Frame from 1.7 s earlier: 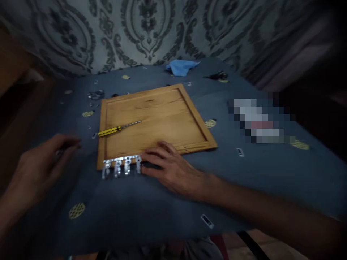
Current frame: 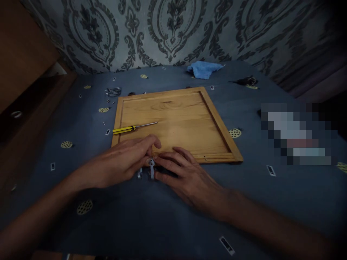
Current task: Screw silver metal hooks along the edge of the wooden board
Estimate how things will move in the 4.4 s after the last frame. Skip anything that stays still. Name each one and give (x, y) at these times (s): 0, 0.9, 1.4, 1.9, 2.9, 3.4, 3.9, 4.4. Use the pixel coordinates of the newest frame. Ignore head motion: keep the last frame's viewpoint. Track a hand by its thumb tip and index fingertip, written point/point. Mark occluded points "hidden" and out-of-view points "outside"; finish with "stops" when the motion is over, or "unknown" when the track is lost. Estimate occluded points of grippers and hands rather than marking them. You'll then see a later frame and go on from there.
left hand: (149, 157)/(156, 154) (154, 160)/(161, 151) (155, 159)/(161, 154) (152, 154)/(157, 145) (151, 176)/(160, 150) (150, 177)/(157, 145) (152, 177)/(153, 156) (155, 177)/(152, 163)
right hand: (164, 177)/(150, 174) (163, 178)/(152, 175) (162, 177)/(152, 174) (161, 176)/(152, 174) (160, 177)/(152, 174) (161, 174)/(149, 165) stops

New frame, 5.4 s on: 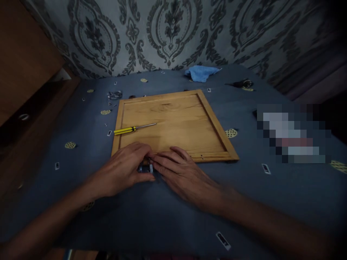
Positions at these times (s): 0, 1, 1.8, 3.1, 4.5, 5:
yellow and black screwdriver: (132, 129) (131, 129) (104, 104) (145, 138) stops
left hand: (154, 175)/(151, 161) (126, 134)/(126, 130) (107, 91)/(95, 81) (151, 129)/(146, 125) (150, 138)/(147, 125) (148, 137)/(146, 126)

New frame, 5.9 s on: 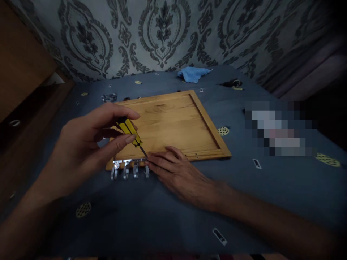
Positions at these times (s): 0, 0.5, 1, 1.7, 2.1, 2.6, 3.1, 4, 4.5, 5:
yellow and black screwdriver: (134, 136) (135, 140) (137, 140) (137, 141) (132, 139) (136, 140) (135, 140) (140, 139) stops
left hand: (133, 135)/(139, 119) (138, 138)/(140, 124) (142, 138)/(143, 127) (138, 136)/(143, 124) (132, 133)/(137, 120) (136, 134)/(140, 125) (143, 140)/(145, 120) (140, 139)/(144, 124) (138, 139)/(145, 121) (139, 141)/(148, 123)

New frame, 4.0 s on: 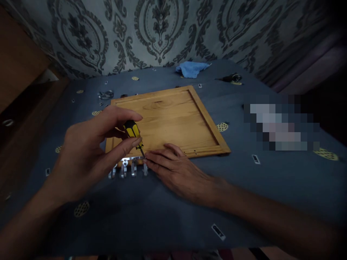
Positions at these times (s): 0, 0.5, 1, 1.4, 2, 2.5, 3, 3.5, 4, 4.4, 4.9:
left hand: (137, 136)/(140, 121) (134, 137)/(141, 118) (135, 139)/(145, 120) (129, 137)/(138, 114) (133, 137)/(141, 119) (133, 139)/(141, 120) (136, 138)/(144, 118) (133, 138)/(140, 118) (137, 140)/(143, 123) (136, 141)/(141, 123) (133, 139)/(140, 122)

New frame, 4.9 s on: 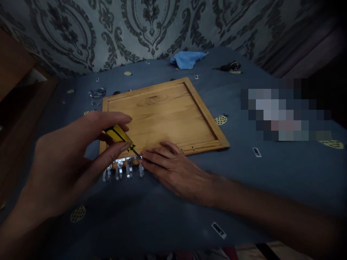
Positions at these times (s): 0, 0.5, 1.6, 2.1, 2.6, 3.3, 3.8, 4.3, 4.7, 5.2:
yellow and black screwdriver: (125, 139) (125, 139) (126, 139) (127, 142) (126, 140) (125, 139) (117, 135) (123, 138) stops
left hand: (122, 141)/(128, 121) (124, 140)/(133, 121) (127, 140)/(135, 117) (128, 142)/(140, 123) (124, 140)/(139, 123) (127, 140)/(136, 120) (115, 133)/(121, 110) (121, 139)/(127, 118) (124, 137)/(131, 119) (124, 139)/(130, 112)

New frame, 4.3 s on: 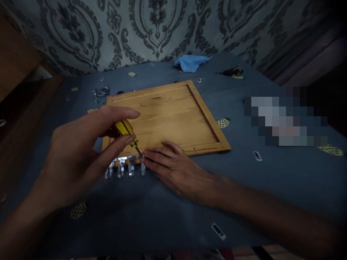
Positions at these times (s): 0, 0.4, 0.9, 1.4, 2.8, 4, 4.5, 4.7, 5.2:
left hand: (127, 136)/(134, 116) (130, 134)/(137, 117) (130, 136)/(137, 109) (130, 135)/(135, 115) (136, 137)/(129, 121) (123, 133)/(132, 110) (131, 137)/(136, 121) (134, 138)/(140, 119) (138, 130)/(140, 113)

